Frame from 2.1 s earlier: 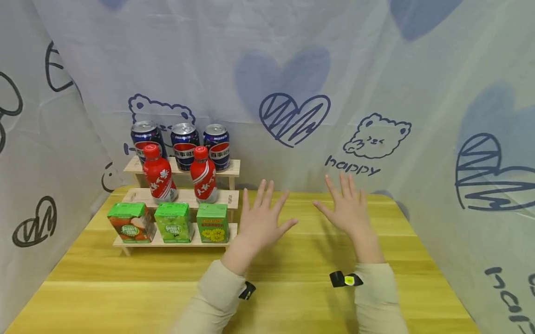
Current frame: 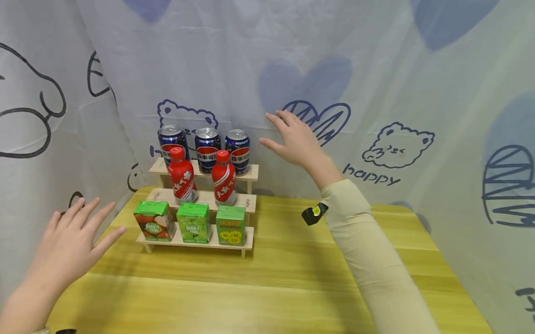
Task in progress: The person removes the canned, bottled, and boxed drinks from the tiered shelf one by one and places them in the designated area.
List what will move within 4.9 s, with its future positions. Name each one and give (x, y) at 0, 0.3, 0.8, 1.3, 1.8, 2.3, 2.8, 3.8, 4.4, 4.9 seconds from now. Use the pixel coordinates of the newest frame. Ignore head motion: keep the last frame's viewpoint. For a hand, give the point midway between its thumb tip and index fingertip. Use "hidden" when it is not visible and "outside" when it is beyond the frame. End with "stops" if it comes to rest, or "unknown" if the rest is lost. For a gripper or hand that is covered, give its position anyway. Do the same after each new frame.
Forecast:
blue Pepsi can: (238, 151) (238, 151) (238, 151) (238, 151) (236, 152) (237, 151) (242, 153) (272, 157) (310, 162) (336, 173)
left hand: (127, 214) (131, 230) (146, 245) (150, 247) stops
right hand: (262, 130) (256, 132) (245, 135) (235, 139) (232, 140) (233, 139) (237, 141) (266, 148) (304, 154) (330, 164)

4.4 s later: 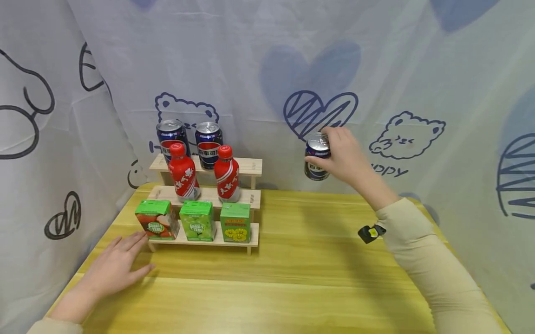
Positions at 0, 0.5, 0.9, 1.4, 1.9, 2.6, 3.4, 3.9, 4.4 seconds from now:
blue Pepsi can: (317, 157) (343, 168) (358, 180) (374, 197) (383, 203) (386, 206) stops
right hand: (310, 148) (337, 158) (351, 170) (367, 184) (374, 189) (381, 193) (382, 193) (378, 184) (364, 171)

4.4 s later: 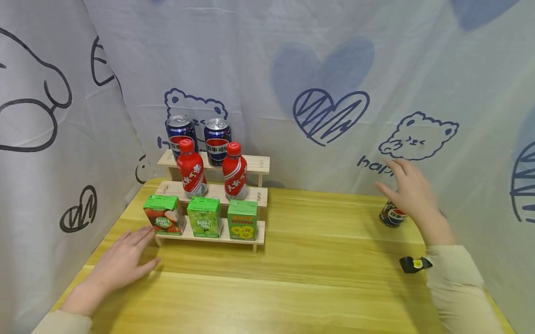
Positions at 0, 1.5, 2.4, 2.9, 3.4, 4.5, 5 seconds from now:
blue Pepsi can: (218, 141) (218, 141) (218, 141) (217, 143) (217, 142) (216, 136) (229, 124)
right hand: (373, 172) (263, 137) (223, 127) (215, 127) (214, 130) (214, 126) (226, 116)

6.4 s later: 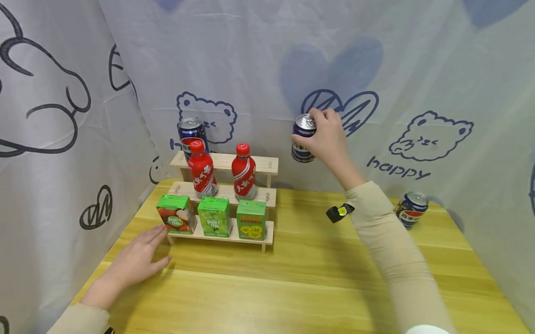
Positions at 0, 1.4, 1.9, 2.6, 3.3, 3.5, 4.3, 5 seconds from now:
blue Pepsi can: (304, 138) (351, 190) (356, 199) (369, 206) stops
right hand: (298, 127) (344, 178) (351, 187) (363, 195) (367, 194) (367, 194) (361, 178) (329, 149)

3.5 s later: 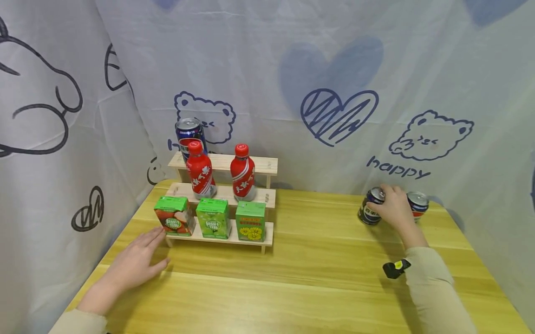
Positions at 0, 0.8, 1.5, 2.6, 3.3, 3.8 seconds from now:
right hand: (367, 194) (362, 178) (329, 149) (231, 134) (194, 126) (189, 122)

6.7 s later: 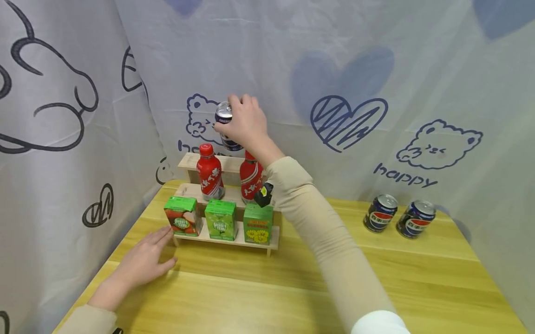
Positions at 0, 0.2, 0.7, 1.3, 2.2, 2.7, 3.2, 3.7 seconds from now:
blue Pepsi can: (228, 126) (237, 126) (259, 127) (289, 140) (321, 178) (326, 189) (337, 200) (342, 206)
right hand: (224, 116) (233, 116) (255, 117) (284, 129) (314, 165) (320, 177) (330, 187) (336, 193)

